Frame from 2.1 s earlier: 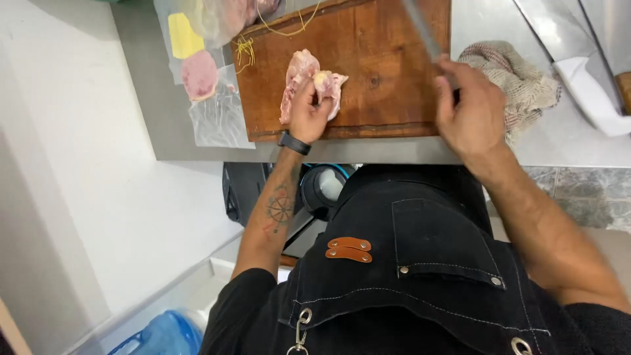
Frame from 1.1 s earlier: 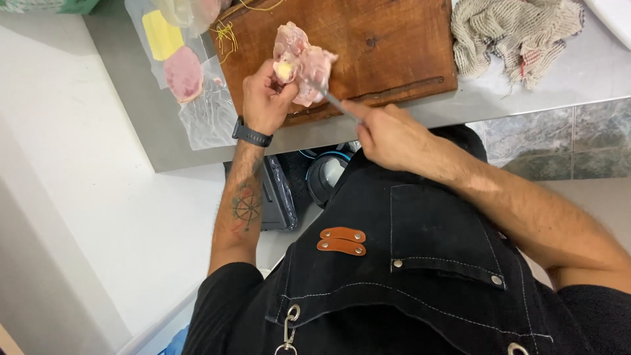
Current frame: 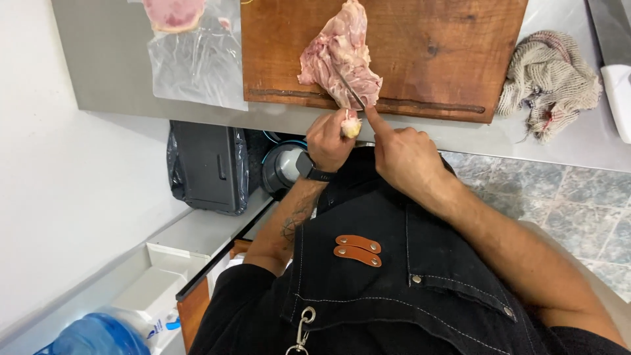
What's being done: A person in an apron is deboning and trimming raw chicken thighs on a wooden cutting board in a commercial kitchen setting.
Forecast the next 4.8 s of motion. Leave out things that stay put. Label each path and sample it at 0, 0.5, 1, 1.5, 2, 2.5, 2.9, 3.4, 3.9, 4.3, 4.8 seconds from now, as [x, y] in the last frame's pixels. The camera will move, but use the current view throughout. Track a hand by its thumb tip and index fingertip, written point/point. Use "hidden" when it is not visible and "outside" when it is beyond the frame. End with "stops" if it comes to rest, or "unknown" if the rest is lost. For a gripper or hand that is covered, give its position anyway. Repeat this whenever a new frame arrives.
raw chicken leg quarter: [341, 64] [336, 75] [335, 62] [400, 46] [420, 54] [411, 59] [405, 54] [407, 52] [408, 50] stops
thin boning knife: [361, 104] [417, 124] [534, 110] [554, 82] [481, 86] [460, 104] [430, 99] [461, 99] [413, 88] [425, 44] [429, 43]
left hand: [354, 116]/[351, 110] [331, 133]/[332, 127] [318, 94]/[330, 89] [333, 39]/[320, 54] [401, 34]/[401, 25] [416, 37]/[403, 29] [393, 33]/[385, 35] [399, 30]/[391, 30] [400, 29]/[397, 27] stops
right hand: [379, 139]/[368, 112] [435, 165]/[427, 129] [536, 144]/[539, 107] [552, 104]/[553, 87] [491, 114]/[492, 91] [464, 138]/[468, 116] [428, 128]/[436, 107] [458, 133]/[462, 123] [409, 118]/[416, 93] [421, 68]/[429, 46] [426, 63]/[427, 74]

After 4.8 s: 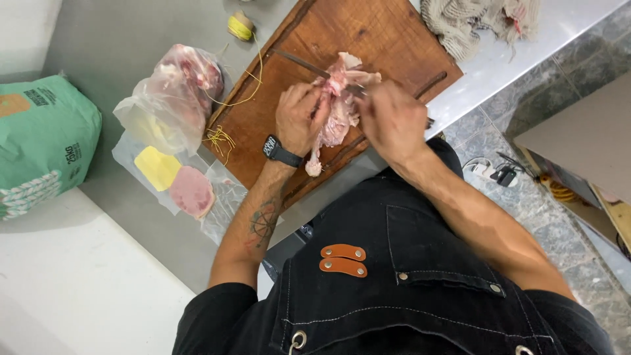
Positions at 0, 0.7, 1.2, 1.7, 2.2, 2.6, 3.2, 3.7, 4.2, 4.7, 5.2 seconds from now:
raw chicken leg quarter: [341, 99] [339, 99] [337, 104] [346, 104] [338, 105] [332, 105] [329, 105] [333, 101] [316, 106] [333, 114] [331, 119]
thin boning knife: [350, 86] [356, 85] [379, 113] [336, 140] [317, 142] [321, 149] [316, 134] [325, 134] [368, 70] [335, 116] [342, 121]
left hand: [325, 98]/[323, 97] [324, 95]/[321, 93] [326, 91]/[319, 90] [304, 93]/[306, 90] [294, 91]/[299, 93] [284, 87]/[290, 88] [278, 94]/[283, 93] [270, 93]/[273, 84] [263, 106]/[261, 95] [296, 125]/[288, 119] [294, 132]/[288, 125]
right hand: [362, 98]/[370, 104] [364, 95]/[366, 92] [390, 123]/[379, 105] [352, 153]/[327, 112] [328, 166]/[317, 131] [335, 193]/[328, 155] [328, 171]/[323, 139] [341, 182]/[334, 146] [381, 112]/[377, 76] [373, 132]/[349, 119] [369, 133]/[345, 122]

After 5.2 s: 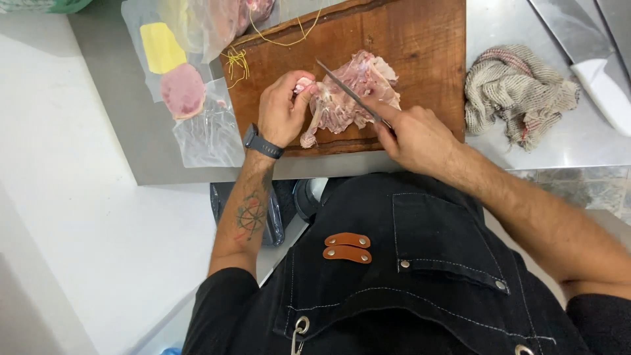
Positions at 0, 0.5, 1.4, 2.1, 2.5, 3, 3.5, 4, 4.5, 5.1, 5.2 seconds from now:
raw chicken leg quarter: [353, 95] [350, 95] [338, 102] [343, 100] [346, 99] [359, 94] [331, 73] [355, 73] [353, 80] [370, 75] [369, 77]
thin boning knife: [361, 103] [339, 110] [325, 137] [318, 119] [349, 160] [393, 173] [510, 140] [465, 103] [398, 126] [393, 119] [393, 123]
left hand: [315, 85]/[314, 76] [310, 78]/[312, 76] [303, 64]/[303, 57] unknown
right hand: [376, 128]/[363, 105] [358, 139]/[345, 113] [324, 168]/[332, 139] [315, 151]/[323, 124] [339, 182]/[357, 157] [384, 195]/[401, 169] [501, 164]/[518, 129] [477, 124]/[470, 96] [431, 160]/[410, 135] [418, 162]/[401, 131] [419, 161]/[402, 132]

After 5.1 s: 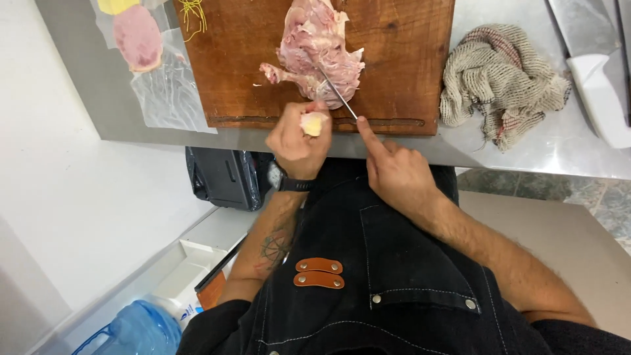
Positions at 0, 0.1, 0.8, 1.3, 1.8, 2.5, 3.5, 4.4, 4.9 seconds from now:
raw chicken leg quarter: [317, 54] [317, 57] [319, 64] [312, 56] [297, 59] [315, 62] [337, 101] [339, 105] [338, 100]
thin boning knife: [348, 106] [348, 111] [329, 94] [344, 105] [332, 108] [343, 114] [347, 140] [343, 142] [381, 151]
left hand: [316, 105]/[312, 113] [323, 112]/[316, 109] [310, 126]/[302, 146] [279, 108]/[273, 132] [270, 103]/[256, 127] [346, 133]/[356, 148] [346, 158]/[355, 177] [342, 159]/[352, 178] [318, 131]/[296, 120]
right hand: [370, 157]/[355, 122] [372, 156]/[357, 122] [355, 147]/[338, 108] [362, 146]/[344, 109] [346, 151]/[340, 116] [382, 139]/[344, 119] [376, 167]/[352, 145] [377, 166]/[351, 141] [399, 174]/[384, 148]

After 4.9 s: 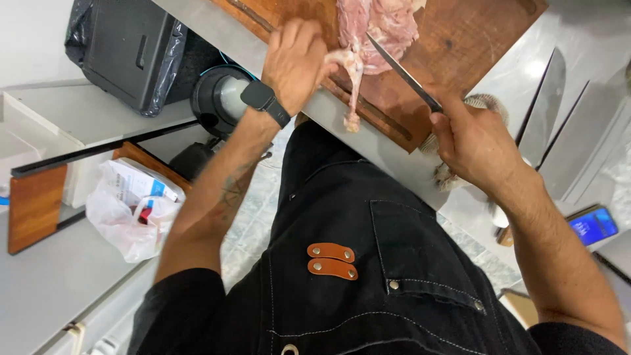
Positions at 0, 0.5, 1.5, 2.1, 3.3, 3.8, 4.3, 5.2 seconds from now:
raw chicken leg quarter: [373, 35] [376, 11] [365, 7] [371, 29] [372, 23] [373, 29] [373, 32] [370, 43]
thin boning knife: [422, 93] [380, 60] [370, 72] [371, 77] [358, 70] [387, 86] [380, 88] [376, 89]
left hand: [340, 72]/[319, 53] [344, 68]/[322, 80] [315, 90]/[319, 71] [344, 87]/[311, 91] [347, 85]/[331, 109] [346, 88]/[329, 108] [344, 91]/[322, 106] [334, 102]/[318, 110]
right hand: [438, 120]/[427, 88] [430, 87]/[388, 56] [407, 93]/[377, 64] [412, 116]/[384, 77] [440, 80]/[372, 61] [445, 120]/[394, 80] [424, 121]/[393, 85] [415, 123]/[386, 86]

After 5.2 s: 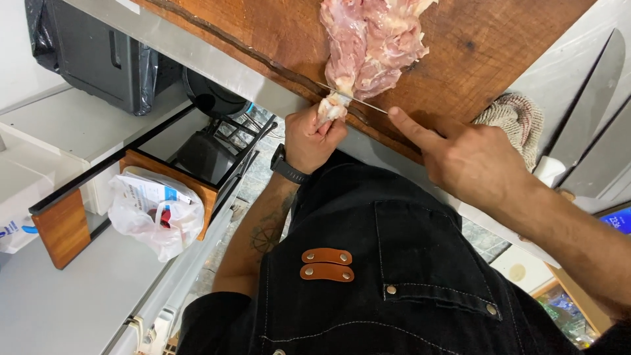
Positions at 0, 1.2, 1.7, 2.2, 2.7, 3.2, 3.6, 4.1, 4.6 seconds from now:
raw chicken leg quarter: [371, 44] [364, 56] [354, 28] [356, 36] [323, 27] [329, 21] [332, 8] outside outside
thin boning knife: [383, 110] [368, 127] [345, 99] [338, 94] [339, 104] [335, 114] [335, 117] [345, 88] [338, 94]
left hand: [334, 119]/[317, 134] [314, 95]/[298, 67] [297, 58]/[300, 16] [306, 53]/[305, 68] [284, 75]/[291, 89] [284, 75]/[286, 101] [270, 73]/[283, 95] [269, 72]/[294, 90] [268, 69]/[295, 86]
right hand: [430, 148]/[394, 110] [393, 168]/[380, 136] [347, 146]/[356, 108] [343, 142]/[344, 107] [358, 145]/[353, 116] [357, 159]/[345, 127] [359, 153]/[346, 124] [352, 115]/[358, 112] [356, 126]/[363, 128]

